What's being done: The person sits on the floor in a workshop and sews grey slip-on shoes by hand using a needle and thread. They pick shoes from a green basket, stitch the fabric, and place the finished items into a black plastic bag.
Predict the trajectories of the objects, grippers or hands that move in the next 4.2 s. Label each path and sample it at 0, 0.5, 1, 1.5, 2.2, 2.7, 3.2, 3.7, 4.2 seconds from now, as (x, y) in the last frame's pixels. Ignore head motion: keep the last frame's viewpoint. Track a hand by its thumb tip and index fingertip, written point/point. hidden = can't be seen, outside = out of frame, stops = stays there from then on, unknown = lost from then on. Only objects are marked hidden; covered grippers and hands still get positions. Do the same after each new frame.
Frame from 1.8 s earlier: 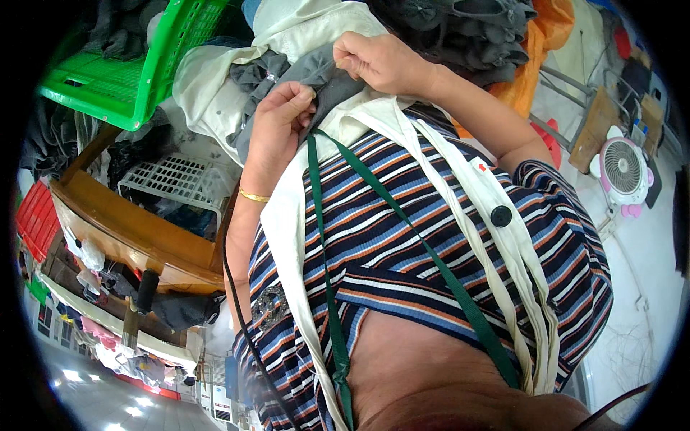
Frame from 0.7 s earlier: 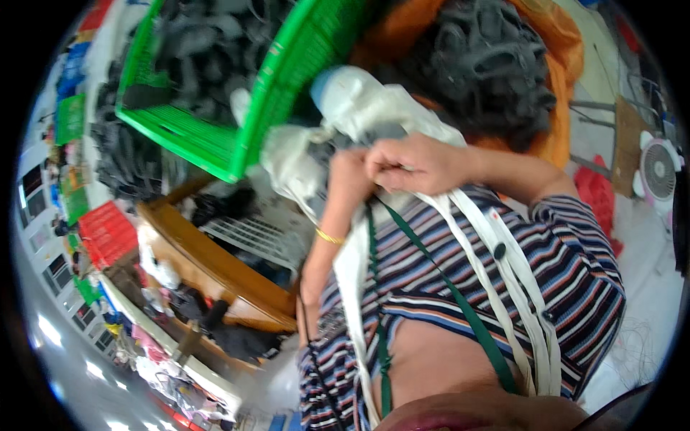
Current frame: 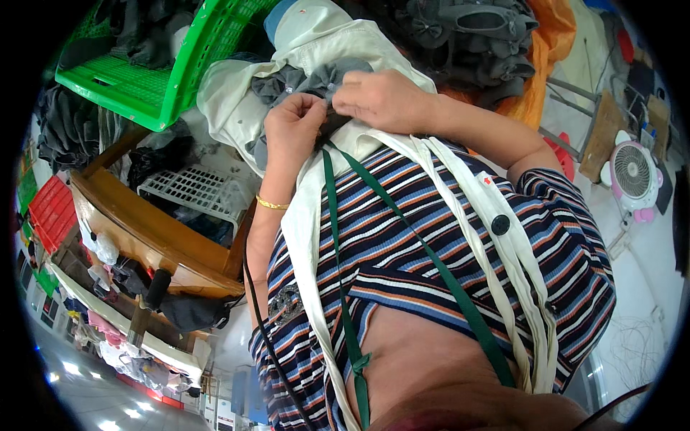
grey slip-on shoe with bow: (327, 92) (329, 93) (329, 101) (339, 95) (339, 87) (338, 79) (338, 81) (340, 69) (348, 81)
left hand: (324, 104)/(323, 108) (325, 101)/(323, 101) (329, 102)/(328, 101) (333, 99)/(330, 97) (352, 93)/(339, 95) (348, 89)/(342, 95) (342, 89)/(341, 94) (340, 78)/(335, 73) (340, 70)/(339, 66)
right hand: (347, 111)/(349, 106) (350, 99)/(345, 93) (339, 96)/(336, 93) (340, 68)/(340, 67) (335, 59)/(336, 59) (355, 68)/(356, 66) (358, 63)/(360, 66) (379, 43)/(379, 44) (363, 39)/(358, 21)

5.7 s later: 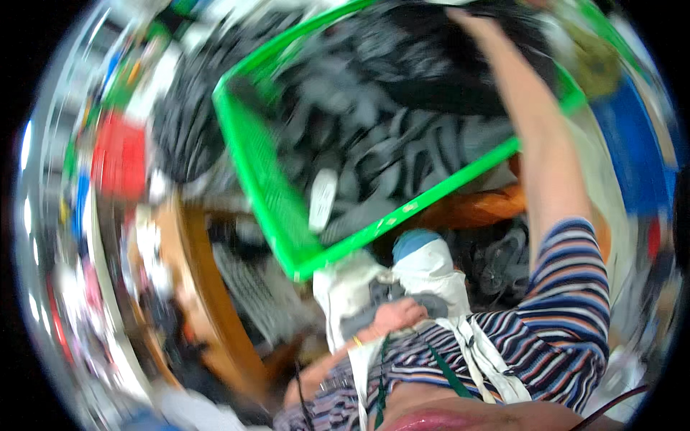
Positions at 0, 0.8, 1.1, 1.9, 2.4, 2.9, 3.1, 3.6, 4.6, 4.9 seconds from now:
grey slip-on shoe with bow: (404, 307) (369, 358) (367, 358) (368, 363) (372, 361) (373, 362) (378, 366) (367, 350) hidden hidden
full black plastic bag: (442, 59) (459, 183) (470, 176) (475, 130) (477, 126) (532, 285) (537, 352) (566, 401) outside outside
left hand: (420, 323)/(422, 318) (375, 369)/(373, 367) (375, 370)/(374, 367) (378, 375)/(376, 372) (377, 370)/(375, 368) (378, 367)/(378, 364) (405, 372)/(402, 368) (409, 370)/(405, 364) (404, 355)/(400, 351) (417, 353)/(414, 348)
right hand: (452, 20)/(464, 23) (524, 153)/(520, 147) (487, 202)/(488, 195) (469, 148)/(480, 108) (551, 12)/(541, 13) unknown

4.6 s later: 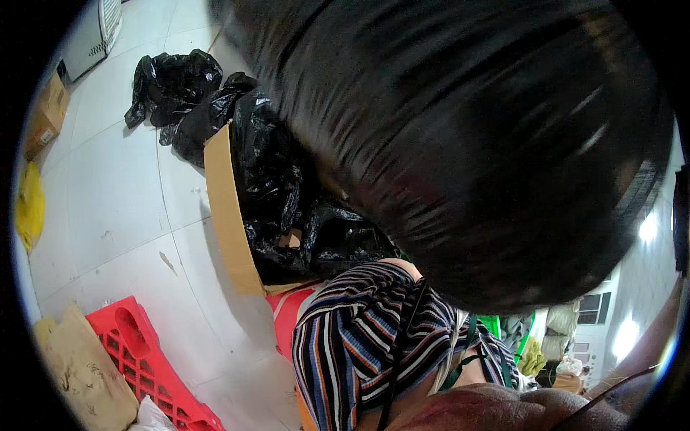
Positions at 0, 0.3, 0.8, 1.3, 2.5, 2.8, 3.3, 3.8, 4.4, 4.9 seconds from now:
grey slip-on shoe with bow: hidden hidden hidden hidden (440, 300) (439, 292) (434, 284) (437, 291) (444, 307) (444, 309)
full black plastic bag: (474, 140) (289, 123) (268, 165) (285, 162) (421, 202) stops
small scissors on green ribbon: hidden hidden hidden hidden hidden (414, 282) (416, 288) (417, 293) (439, 313) (432, 310)
left hand: (447, 312)/(448, 309) (448, 318)/(449, 315) (449, 324)/(450, 321) (441, 330)/(442, 328) (445, 298)/(441, 298) (455, 284)/(451, 285) (453, 277)/(449, 278) (452, 284)/(449, 285) (450, 301)/(448, 301) (448, 303)/(447, 304)
right hand: (573, 219)/(573, 200) (457, 94)/(442, 77) (327, 170)/(321, 169) (400, 89)/(396, 85) (447, 316)/(444, 319) (427, 293)/(417, 302) (398, 275)/(398, 276) (425, 297)/(426, 293) (449, 317)/(453, 319) (446, 318)/(448, 321)

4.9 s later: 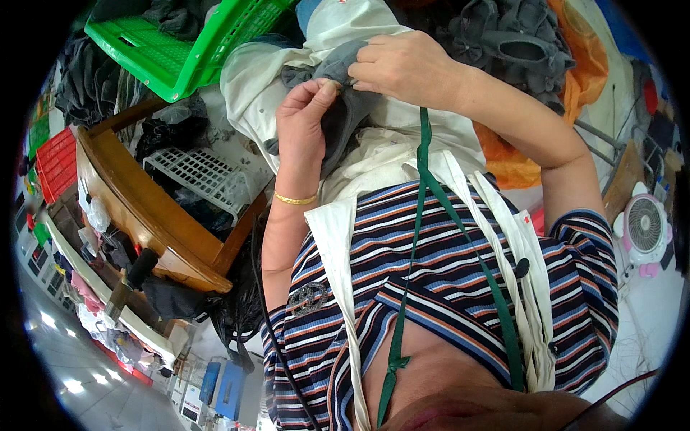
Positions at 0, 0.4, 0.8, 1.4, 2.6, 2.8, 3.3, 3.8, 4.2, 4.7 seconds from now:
grey slip-on shoe with bow: (343, 95) (345, 95) (346, 93) (347, 81) (338, 63) (339, 61) (378, 53) (489, 22) (483, 23) hidden
small scissors on green ribbon: (354, 84) (353, 87) (351, 88) (397, 95) (412, 86) stops
left hand: (328, 87)/(330, 86) (334, 92)/(334, 92) (333, 92)/(333, 90) (343, 104)/(341, 105) (334, 71)/(340, 69) (321, 57)/(329, 60) (364, 59)/(364, 65) unknown
right hand: (363, 88)/(369, 76) (368, 87)/(371, 76) (367, 86)/(365, 76) (383, 93)/(383, 79) (370, 22)/(369, 15) (355, 61)/(359, 52) (394, 52)/(385, 44) (533, 46)/(510, 44) (522, 52)/(506, 51) (532, 79)/(521, 77)

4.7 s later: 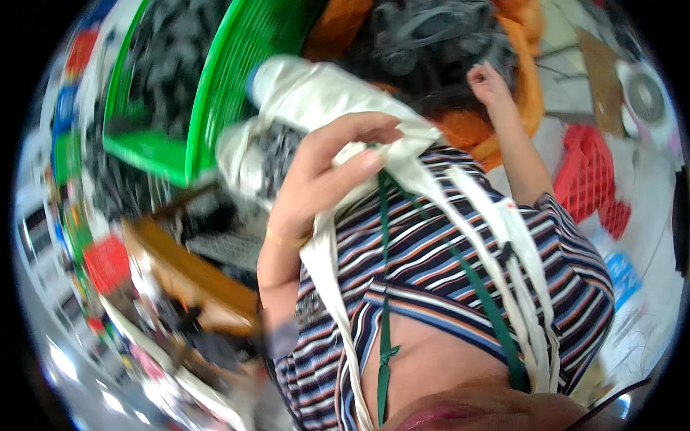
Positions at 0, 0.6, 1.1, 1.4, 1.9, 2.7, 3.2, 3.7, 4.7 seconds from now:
grey fabric bow: hidden hidden (263, 186) (290, 160) (301, 165) (307, 168) (311, 175) (323, 170) (311, 150)
left hand: (355, 158)/(374, 128) (256, 157)/(251, 159) (274, 180)/(266, 179) (294, 163)/(290, 156) (302, 171)/(292, 162) (305, 173)/(294, 166) (314, 176)/(306, 168) (326, 174)/(318, 164) (317, 146)/(309, 141)
right hand: (486, 61)/(477, 65) (338, 80)/(338, 83) (280, 151)/(279, 144) (292, 153)/(291, 147) (309, 140)/(306, 141) (321, 151)/(313, 155) (321, 160)/(319, 165) (321, 163)/(319, 150) (324, 150)/(312, 148)

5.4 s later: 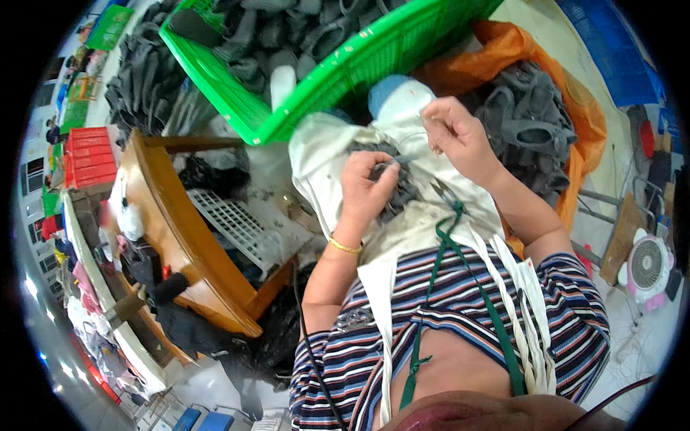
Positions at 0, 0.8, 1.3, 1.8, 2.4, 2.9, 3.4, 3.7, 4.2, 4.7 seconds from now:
grey fabric bow: (388, 167) (411, 132) (411, 157) (424, 129) (364, 163) (348, 173) (338, 251) stops
plain grey slip-on shoe: hidden outside outside outside (353, 261) (346, 271) (335, 259) (337, 250) stops
sewing needle with thread: (420, 116) hidden hidden hidden hidden hidden hidden (375, 243) (363, 233) (356, 229)
left hand: (393, 167)/(387, 163) (324, 17)/(324, 19) (388, 13)/outside (322, 16)/(307, 12) (350, 273)/(346, 271) (348, 244)/(341, 255) (334, 231)/(339, 222) (339, 226)/(340, 215) (340, 225)/(341, 222) (340, 226)/(345, 226)
right hand: (425, 132)/(422, 129) (413, 141)/(423, 136) (413, 165)/(422, 156) (435, 136)/(432, 133) (373, 177)/(369, 171) (361, 185)/(362, 182) (370, 252)/(366, 237) (388, 251)/(384, 241) (369, 235)/(369, 233) (369, 237)/(370, 236)

